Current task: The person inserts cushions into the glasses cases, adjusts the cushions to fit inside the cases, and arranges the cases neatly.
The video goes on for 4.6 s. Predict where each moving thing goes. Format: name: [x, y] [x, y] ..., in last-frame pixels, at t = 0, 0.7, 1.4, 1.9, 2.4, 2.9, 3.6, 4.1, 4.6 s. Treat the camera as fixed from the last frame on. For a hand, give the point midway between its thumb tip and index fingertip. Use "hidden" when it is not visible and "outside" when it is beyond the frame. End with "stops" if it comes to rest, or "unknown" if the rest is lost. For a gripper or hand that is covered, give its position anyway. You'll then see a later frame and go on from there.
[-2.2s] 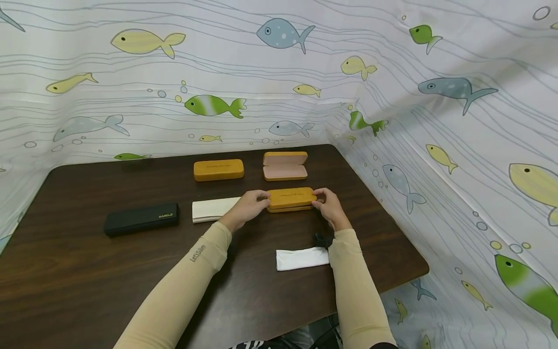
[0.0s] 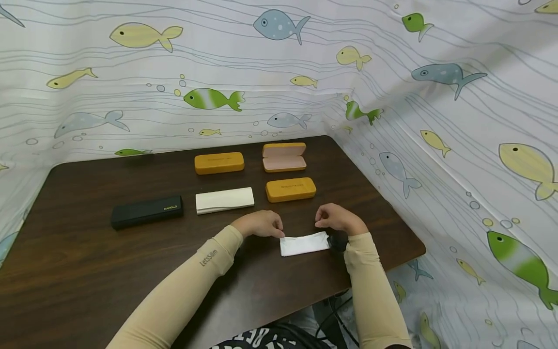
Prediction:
folded white cloth cushion: [304, 244] [302, 245] [300, 245] [299, 236] [297, 231] [293, 228] [291, 224] [289, 220] [287, 215]
left hand: [278, 236] [277, 247] [274, 246] [273, 237] [273, 228] [273, 225] [272, 219] [269, 217] [266, 212]
right hand: [313, 225] [311, 238] [311, 239] [308, 233] [303, 228] [300, 225] [299, 221] [297, 213] [295, 206]

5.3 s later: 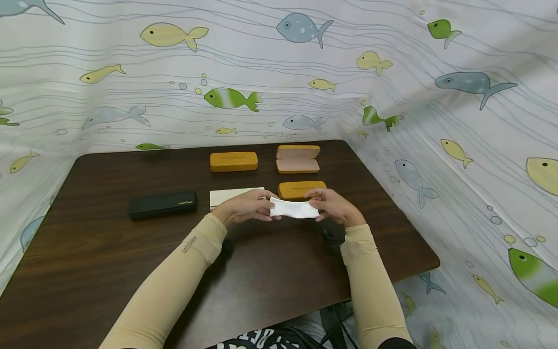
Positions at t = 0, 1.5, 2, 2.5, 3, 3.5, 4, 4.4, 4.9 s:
folded white cloth cushion: [294, 209] [282, 196] [283, 184] [285, 173] [289, 168] [290, 164] [288, 163] [290, 166] [294, 166]
left hand: [273, 206] [262, 193] [263, 183] [264, 173] [268, 167] [271, 163] [267, 162] [264, 160] unknown
right hand: [302, 200] [290, 185] [291, 173] [295, 163] [299, 160] [300, 159] [299, 160] [300, 163] [306, 162]

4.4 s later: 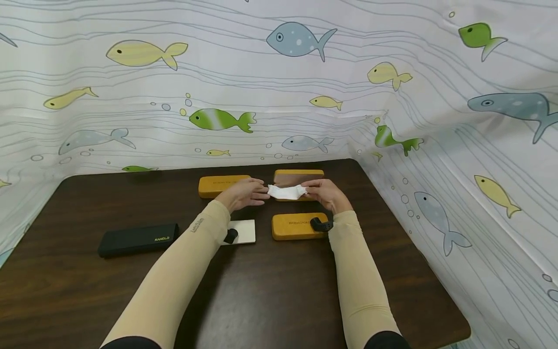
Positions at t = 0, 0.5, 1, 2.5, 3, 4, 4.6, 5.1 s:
right hand: [300, 187] [308, 185] [314, 184] [324, 176] [314, 173] [314, 175] [315, 184] [315, 188]

